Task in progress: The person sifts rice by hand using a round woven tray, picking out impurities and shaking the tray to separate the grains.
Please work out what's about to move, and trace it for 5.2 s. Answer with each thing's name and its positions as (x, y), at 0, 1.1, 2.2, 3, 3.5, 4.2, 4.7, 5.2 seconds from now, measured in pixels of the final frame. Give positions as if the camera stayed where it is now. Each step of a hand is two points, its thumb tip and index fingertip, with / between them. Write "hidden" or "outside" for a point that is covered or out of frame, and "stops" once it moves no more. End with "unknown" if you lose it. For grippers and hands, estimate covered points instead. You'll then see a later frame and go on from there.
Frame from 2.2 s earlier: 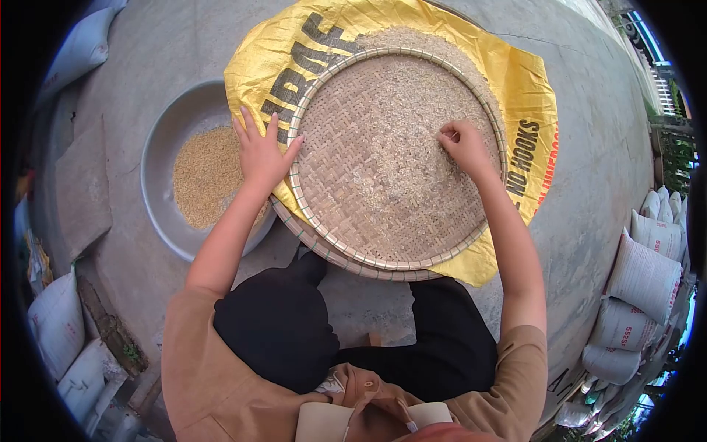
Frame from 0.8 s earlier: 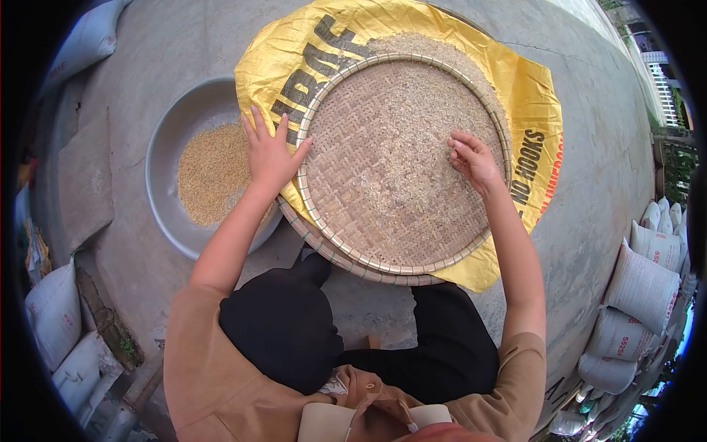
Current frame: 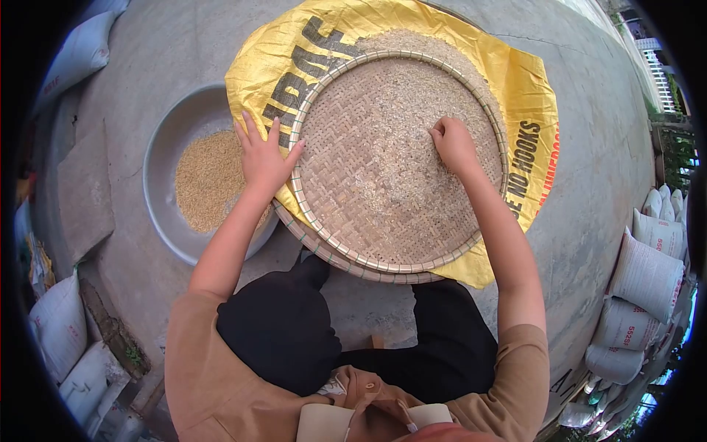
right hand: (433, 131)/(438, 132) (424, 136)/(419, 131) (427, 135)/(440, 117) (475, 161)/(478, 151) (414, 183)/(413, 177) (401, 183)/(404, 180) (406, 182)/(409, 178) (399, 185)/(399, 180)

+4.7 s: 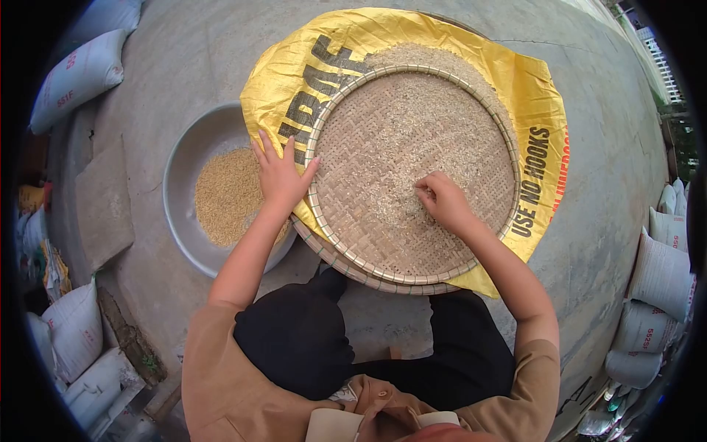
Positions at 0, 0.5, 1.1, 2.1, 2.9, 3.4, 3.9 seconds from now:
right hand: (420, 195)/(422, 190) (413, 198)/(413, 193) (418, 191)/(420, 187) (409, 192)/(411, 188) (418, 180)/(418, 179) stops

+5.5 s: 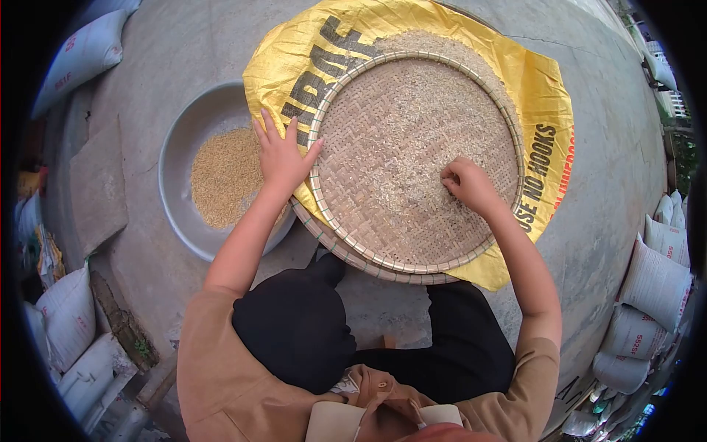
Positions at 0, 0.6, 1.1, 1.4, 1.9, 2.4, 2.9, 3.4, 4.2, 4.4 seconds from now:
right hand: (448, 181)/(447, 177) (449, 179)/(449, 176) (450, 179)/(451, 176) (448, 179)/(450, 176) (452, 180)/(452, 172) (381, 136)/(364, 125) (452, 160)/(454, 150) (443, 153)/(444, 145) (402, 139)/(408, 138) (341, 139)/(344, 133)

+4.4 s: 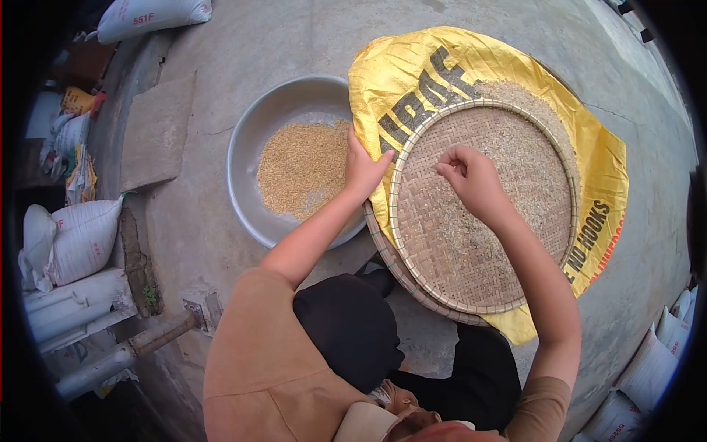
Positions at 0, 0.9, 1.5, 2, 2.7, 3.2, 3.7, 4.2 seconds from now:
right hand: (440, 171)/(443, 166) (495, 174)/(502, 157) (498, 161)/(497, 158) (499, 158)/(500, 154) (528, 161)/(520, 153) (504, 172)/(505, 166) (495, 165)/(493, 164) (495, 166)/(492, 162)

